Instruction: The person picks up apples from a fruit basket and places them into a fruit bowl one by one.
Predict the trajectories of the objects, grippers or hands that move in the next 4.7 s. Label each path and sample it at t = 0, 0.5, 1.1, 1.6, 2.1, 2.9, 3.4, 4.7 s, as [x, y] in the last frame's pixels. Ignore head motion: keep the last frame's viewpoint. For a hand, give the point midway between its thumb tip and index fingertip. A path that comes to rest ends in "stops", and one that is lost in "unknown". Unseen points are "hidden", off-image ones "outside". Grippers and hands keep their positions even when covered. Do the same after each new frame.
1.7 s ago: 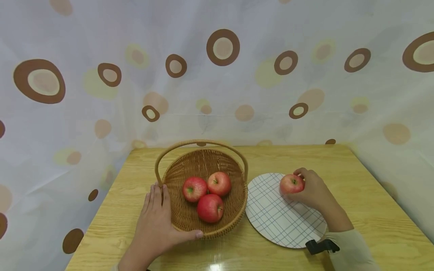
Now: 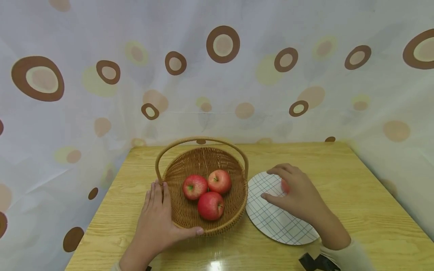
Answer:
right hand: [268, 183] [255, 189] [240, 196] [232, 197] [228, 197] [220, 202] [215, 202] [213, 204]

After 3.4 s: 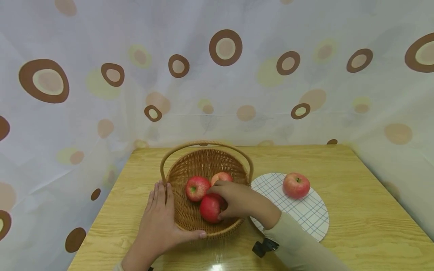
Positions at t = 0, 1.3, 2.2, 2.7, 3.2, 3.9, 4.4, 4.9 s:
red apple: [213, 209] [211, 212] [212, 216] [212, 212] [212, 203] [222, 199] [235, 192] [258, 180]
right hand: [217, 203] [215, 206] [214, 211] [215, 208] [216, 201] [226, 195] [240, 186] [263, 175]

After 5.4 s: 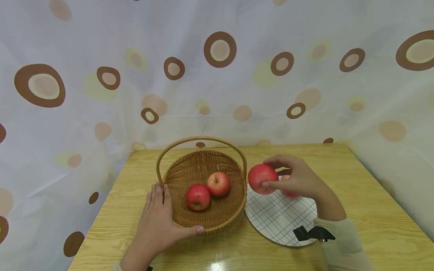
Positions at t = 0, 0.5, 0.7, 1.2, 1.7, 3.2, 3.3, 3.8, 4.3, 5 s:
red apple: [263, 179] [260, 186] [259, 190] [259, 195] [260, 193] [263, 186] stops
right hand: [267, 173] [262, 180] [259, 183] [259, 188] [260, 184] [268, 176] [267, 176] [260, 186] [243, 196] [224, 199]

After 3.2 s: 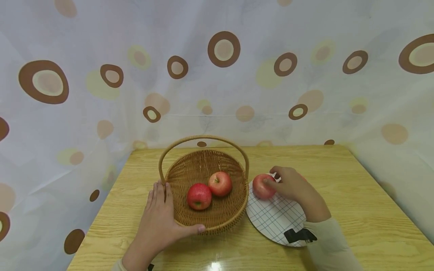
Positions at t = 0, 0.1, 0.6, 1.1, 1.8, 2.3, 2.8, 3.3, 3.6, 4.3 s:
right hand: [269, 177] [269, 176] [262, 187] [245, 196] [226, 199] [222, 202] [219, 199] [216, 197] [213, 196] [207, 194]

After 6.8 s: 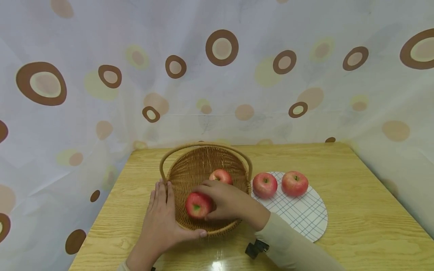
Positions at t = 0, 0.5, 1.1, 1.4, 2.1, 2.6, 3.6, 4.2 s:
red apple: [199, 205] [203, 197] [213, 191] [222, 192] [242, 194] [257, 195] [277, 203] [288, 206]
right hand: [204, 202] [209, 196] [220, 190] [228, 190] [250, 192] [263, 194] [282, 202] [291, 204]

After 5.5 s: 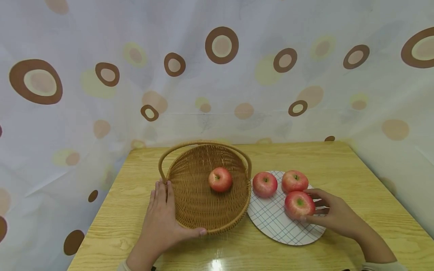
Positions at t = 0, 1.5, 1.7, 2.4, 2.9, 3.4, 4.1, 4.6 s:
right hand: [304, 202] [308, 198] [307, 196] [288, 197] [274, 200] [258, 203] [240, 202] [230, 202]

